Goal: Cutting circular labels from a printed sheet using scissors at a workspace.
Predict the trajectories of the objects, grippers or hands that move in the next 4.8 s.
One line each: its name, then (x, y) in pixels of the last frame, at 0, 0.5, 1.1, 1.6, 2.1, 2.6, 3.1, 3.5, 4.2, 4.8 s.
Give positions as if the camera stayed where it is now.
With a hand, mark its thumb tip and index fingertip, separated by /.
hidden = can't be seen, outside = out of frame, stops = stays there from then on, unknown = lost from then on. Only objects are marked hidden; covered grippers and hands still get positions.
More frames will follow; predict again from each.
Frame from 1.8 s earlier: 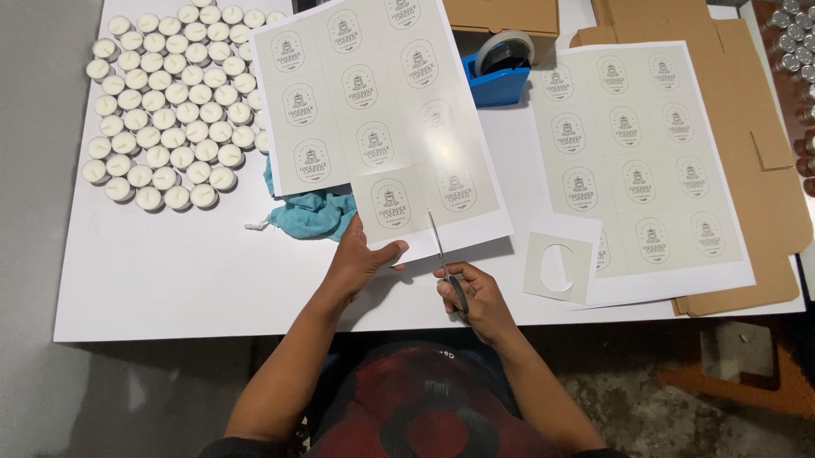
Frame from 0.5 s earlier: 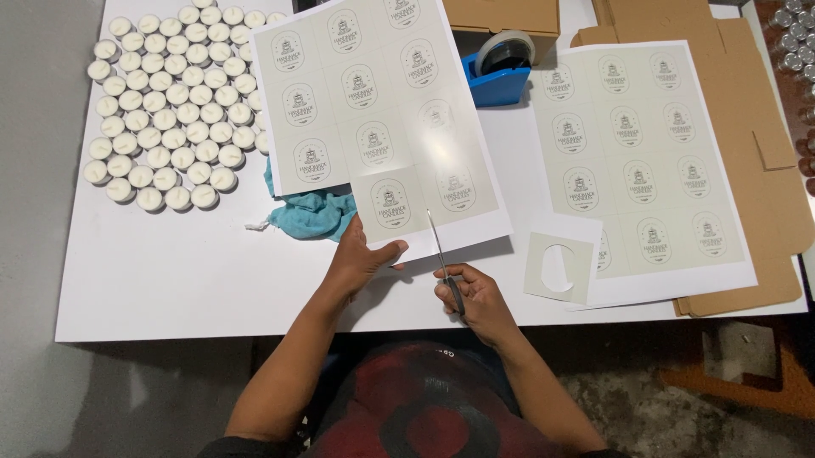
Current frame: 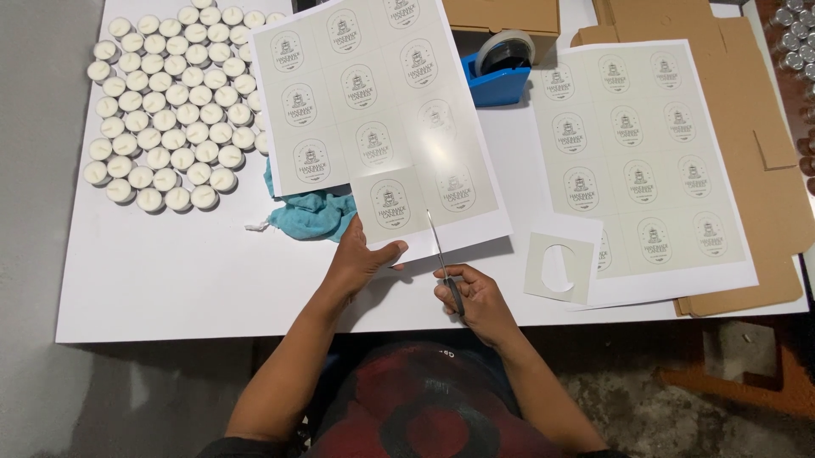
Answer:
right hand: (436, 288)/(436, 275) (434, 284)/(432, 272) (435, 272)/(432, 262) (433, 274)/(432, 263) (432, 275)/(432, 264) (431, 276)/(432, 265) (431, 276)/(432, 264) (431, 271)/(438, 257) (432, 263)/(446, 246) (431, 264)/(447, 245)

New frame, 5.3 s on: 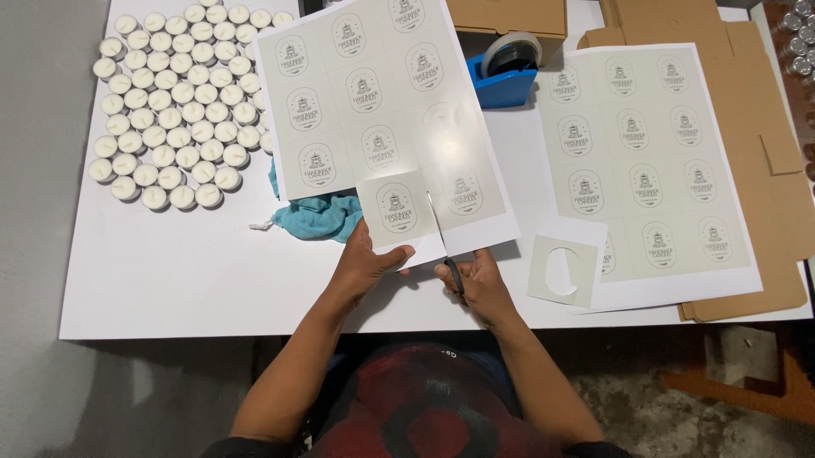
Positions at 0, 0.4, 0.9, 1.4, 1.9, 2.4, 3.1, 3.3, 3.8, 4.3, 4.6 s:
black-handled scissors: (447, 254) (448, 255) (450, 256) (453, 253) (452, 254) (451, 254) (452, 254) (452, 254) (456, 256) (486, 297) (463, 265)
left hand: (415, 249)/(393, 219) (410, 240)/(393, 217) (403, 205)/(393, 194) (405, 212)/(396, 197) (406, 212)/(396, 199) (405, 212)/(394, 201) (404, 212)/(394, 199) (404, 212)/(395, 200) stops
right hand: (434, 266)/(451, 245) (433, 267)/(450, 244) (437, 268)/(453, 253) (438, 265)/(454, 274) (438, 267)/(454, 277) (438, 270)/(452, 276) (437, 268)/(452, 278) (435, 269)/(451, 278) (444, 274)/(455, 283) (485, 318)/(474, 271) (462, 287)/(453, 253)

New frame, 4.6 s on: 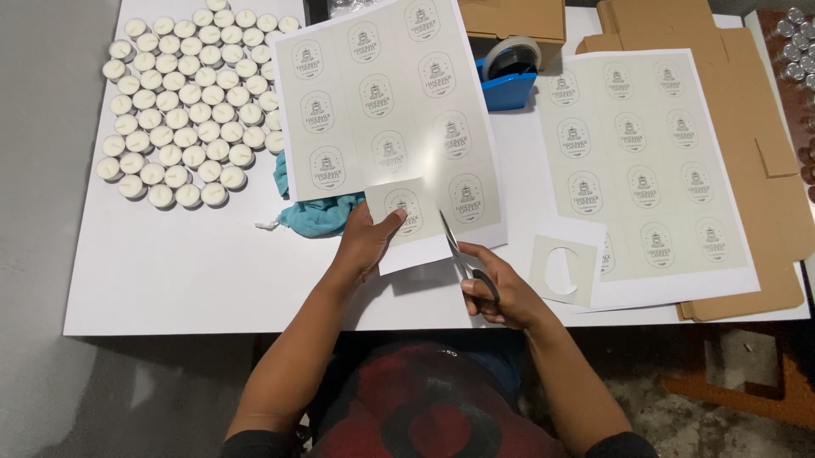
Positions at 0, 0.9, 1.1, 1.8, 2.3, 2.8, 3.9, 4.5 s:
right hand: (463, 284)/(454, 251) (445, 263)/(441, 244) (444, 263)/(440, 243) (443, 262)/(438, 241) (443, 259)/(439, 238) (441, 256)/(437, 234) stops

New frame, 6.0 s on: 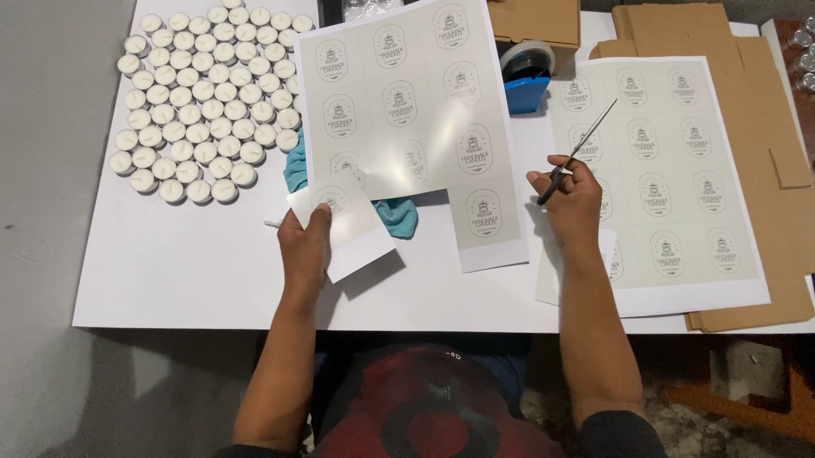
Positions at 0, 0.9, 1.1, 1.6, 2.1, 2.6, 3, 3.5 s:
black-handled scissors: (569, 159) (525, 119) (521, 115) (623, 99) outside outside (795, 164) (764, 160)
large printed label sheet with notched corner: (405, 118) (403, 119) (404, 117) (479, 75) (703, 72) (707, 103) (669, 123) (659, 133)
small square piece with one printed label: (340, 225) (290, 254) stops
left hand: (330, 205)/(327, 197) (271, 248)/(241, 231) (271, 246)/(242, 230) (272, 241)/(246, 227) stops
right hand: (525, 177)/(545, 162) (492, 146)/(511, 126) (492, 148)/(504, 122) (569, 134)/(595, 106) (769, 158)/(799, 135) (774, 176)/(798, 158) (742, 178)/(768, 165) (730, 177)/(755, 158)

